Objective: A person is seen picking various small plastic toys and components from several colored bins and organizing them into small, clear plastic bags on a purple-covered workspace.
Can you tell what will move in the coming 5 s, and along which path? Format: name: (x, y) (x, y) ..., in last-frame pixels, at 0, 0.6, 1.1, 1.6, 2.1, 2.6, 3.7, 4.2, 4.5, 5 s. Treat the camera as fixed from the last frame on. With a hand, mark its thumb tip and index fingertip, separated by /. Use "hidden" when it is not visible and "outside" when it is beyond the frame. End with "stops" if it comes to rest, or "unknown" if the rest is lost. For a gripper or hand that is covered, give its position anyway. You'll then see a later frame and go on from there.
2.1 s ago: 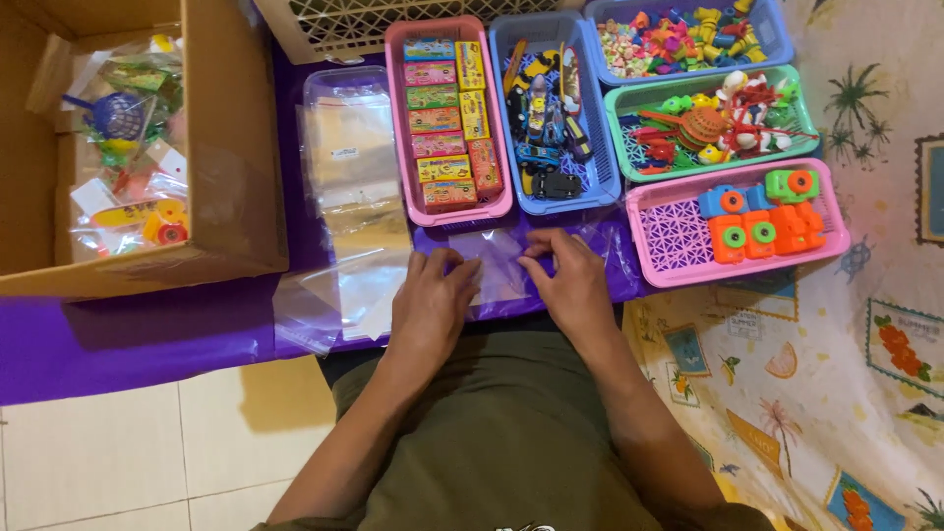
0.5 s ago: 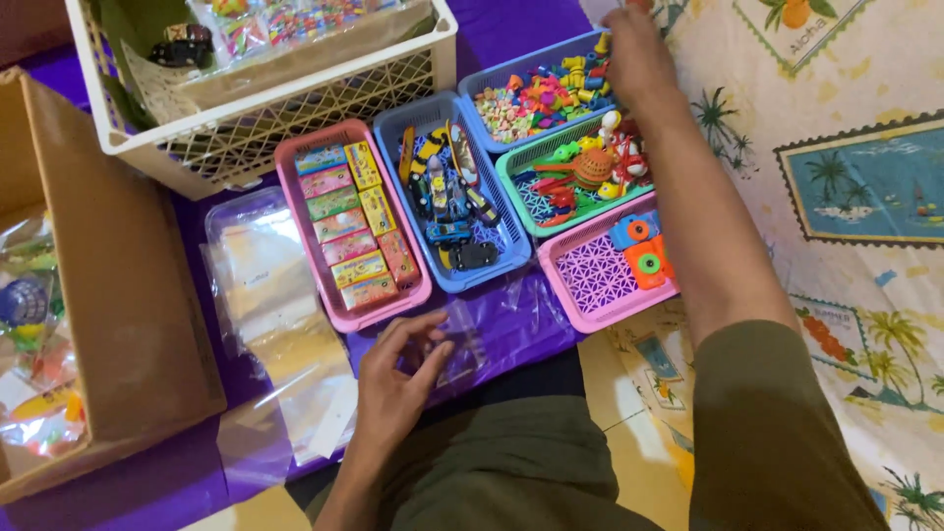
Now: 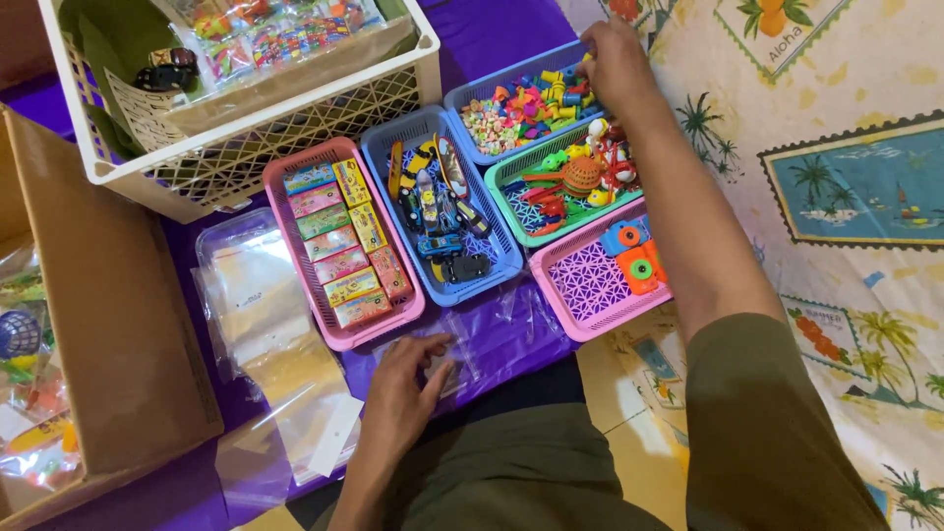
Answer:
blue toy stamp: hidden hidden (571, 47) (420, 345) (375, 381) (385, 396) (400, 418) (402, 414) (405, 415) (402, 406)
round yellow stamp cap: hidden hidden (563, 49) (409, 353) (375, 381) (385, 396) (410, 413) (415, 409) (413, 412) (411, 397)
small yellow toy figure piece: hidden hidden (596, 37) (442, 328) (420, 361) (407, 378) stops
left hand: (454, 366)/(452, 339) (451, 363)/(451, 338) (446, 360)/(445, 339) (431, 375)/(402, 329) (396, 384)/(373, 363) (393, 397)/(373, 381) (405, 419)/(398, 410) (410, 417)/(398, 405) (401, 415)/(396, 409) (411, 410)/(395, 399)
right hand: (577, 67)/(584, 38) (575, 51)/(569, 51) (581, 38)/(583, 36) (428, 344)/(418, 328) (411, 369)/(401, 352) (399, 392)/(392, 363) (408, 418)/(404, 400) (416, 413)/(409, 394) (411, 416)/(406, 393) (411, 401)/(409, 378)

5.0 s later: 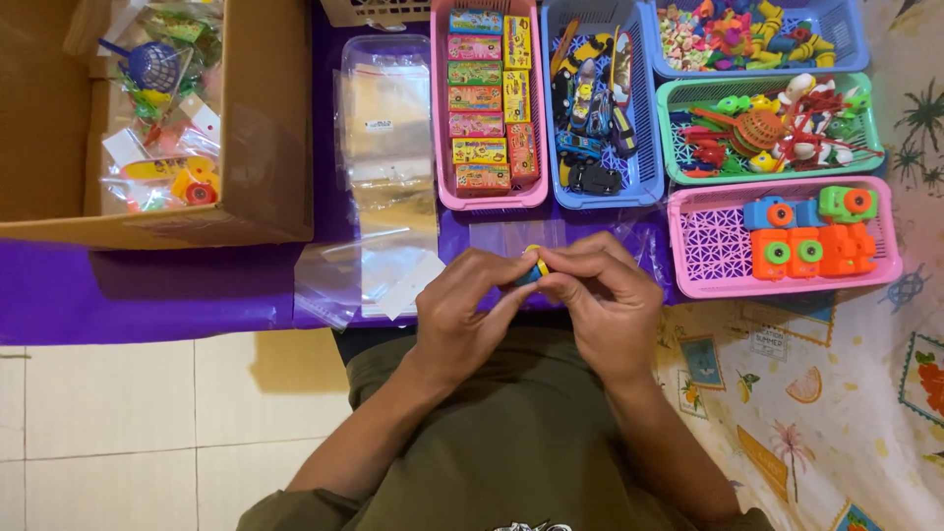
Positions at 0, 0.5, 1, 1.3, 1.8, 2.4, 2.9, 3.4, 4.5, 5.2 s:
blue toy stamp: (529, 273) (516, 277) (518, 272) (517, 270) (524, 269) (516, 270) (515, 279) (517, 285) stops
round yellow stamp cap: (543, 267) (529, 266) (532, 264) (530, 269) (531, 264) (535, 273) (546, 283) (549, 295) (543, 298) (560, 298)
left hand: (535, 281)/(532, 260) (525, 281)/(516, 264) (527, 280)/(521, 263) (524, 277)/(521, 255) (518, 273)/(520, 257) (513, 277)/(513, 254) (510, 285)/(516, 261) (513, 290)/(518, 266) (511, 297)/(509, 266) (516, 296)/(523, 264)
right hand: (540, 271)/(544, 250) (541, 266)/(537, 262) (538, 269)/(538, 263) (535, 273)/(534, 250) (532, 267)/(532, 250) (543, 270)/(537, 254) (556, 284)/(555, 263) (555, 301)/(559, 275) (552, 303)/(552, 279) (568, 306)/(575, 280)

